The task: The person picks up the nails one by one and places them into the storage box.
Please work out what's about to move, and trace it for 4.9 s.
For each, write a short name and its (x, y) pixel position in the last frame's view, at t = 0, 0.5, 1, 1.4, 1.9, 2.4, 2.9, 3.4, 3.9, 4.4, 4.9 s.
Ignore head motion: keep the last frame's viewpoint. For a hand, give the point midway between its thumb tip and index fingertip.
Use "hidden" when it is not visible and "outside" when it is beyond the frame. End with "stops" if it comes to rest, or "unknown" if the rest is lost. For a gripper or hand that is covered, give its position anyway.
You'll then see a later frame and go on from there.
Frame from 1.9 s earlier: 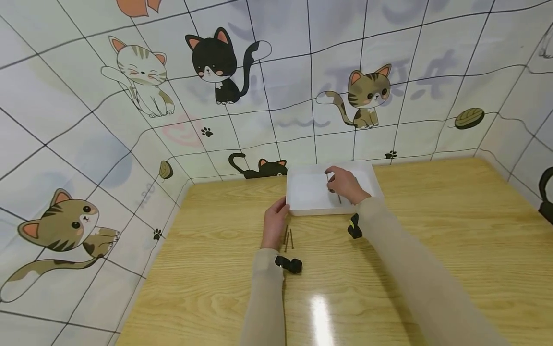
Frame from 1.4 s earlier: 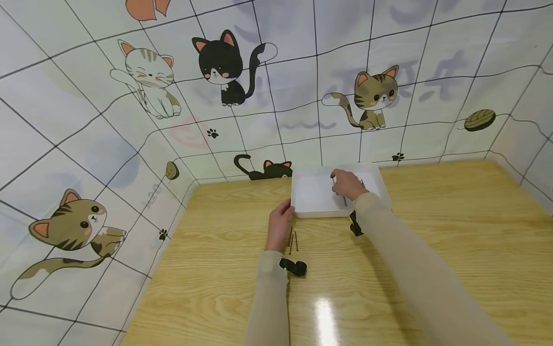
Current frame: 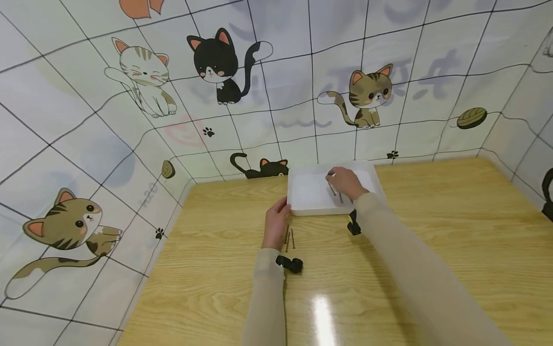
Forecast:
right hand: (331, 177) (327, 180) (314, 197) (301, 215) (297, 222) (294, 229) (293, 239) (303, 233) (307, 238) stops

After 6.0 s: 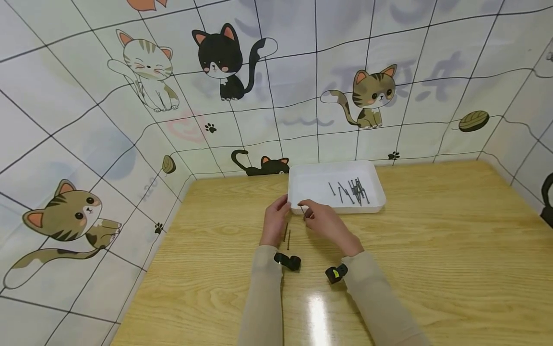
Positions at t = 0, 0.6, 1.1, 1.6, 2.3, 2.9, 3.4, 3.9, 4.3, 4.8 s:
dark metal nail: (303, 211) (319, 186) (327, 190) (329, 193) (329, 194) (331, 198) stops
right hand: (305, 212) (321, 186) (329, 189) (333, 191) (333, 190) (327, 186) (317, 196) (306, 219) (300, 228) (296, 231)

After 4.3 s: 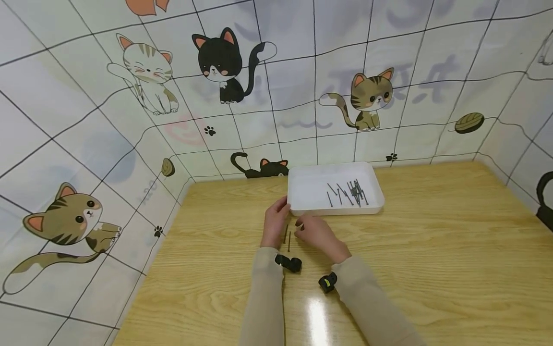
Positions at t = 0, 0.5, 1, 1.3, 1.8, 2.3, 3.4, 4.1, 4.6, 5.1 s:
dark metal nail: (289, 241) (289, 241) (290, 239) (292, 232) (297, 235) (298, 237) (302, 232) (300, 223) (300, 192) (307, 177)
right hand: (300, 229) (296, 233) (294, 238) (300, 238) (305, 238) (308, 240) (308, 238) (303, 224) (301, 194) (309, 176)

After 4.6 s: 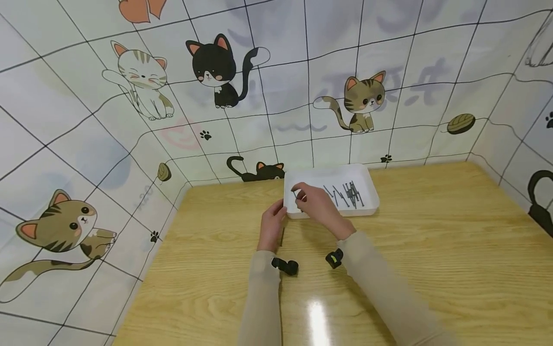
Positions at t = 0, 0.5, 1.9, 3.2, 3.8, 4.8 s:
dark metal nail: (296, 194) (303, 180) (316, 192) (297, 181) stops
right hand: (297, 196) (304, 178) (319, 186) (294, 216) (288, 227) (289, 231)

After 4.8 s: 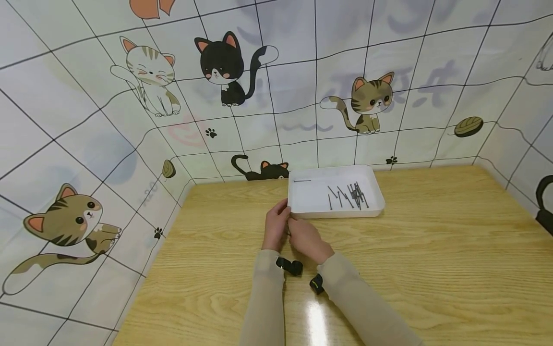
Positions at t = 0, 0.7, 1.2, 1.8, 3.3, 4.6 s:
dark metal nail: (289, 234) (294, 234) (293, 237) (298, 234) (316, 192) (317, 200)
right hand: (293, 231) (302, 242) (302, 244) (304, 240) (319, 189) (320, 198)

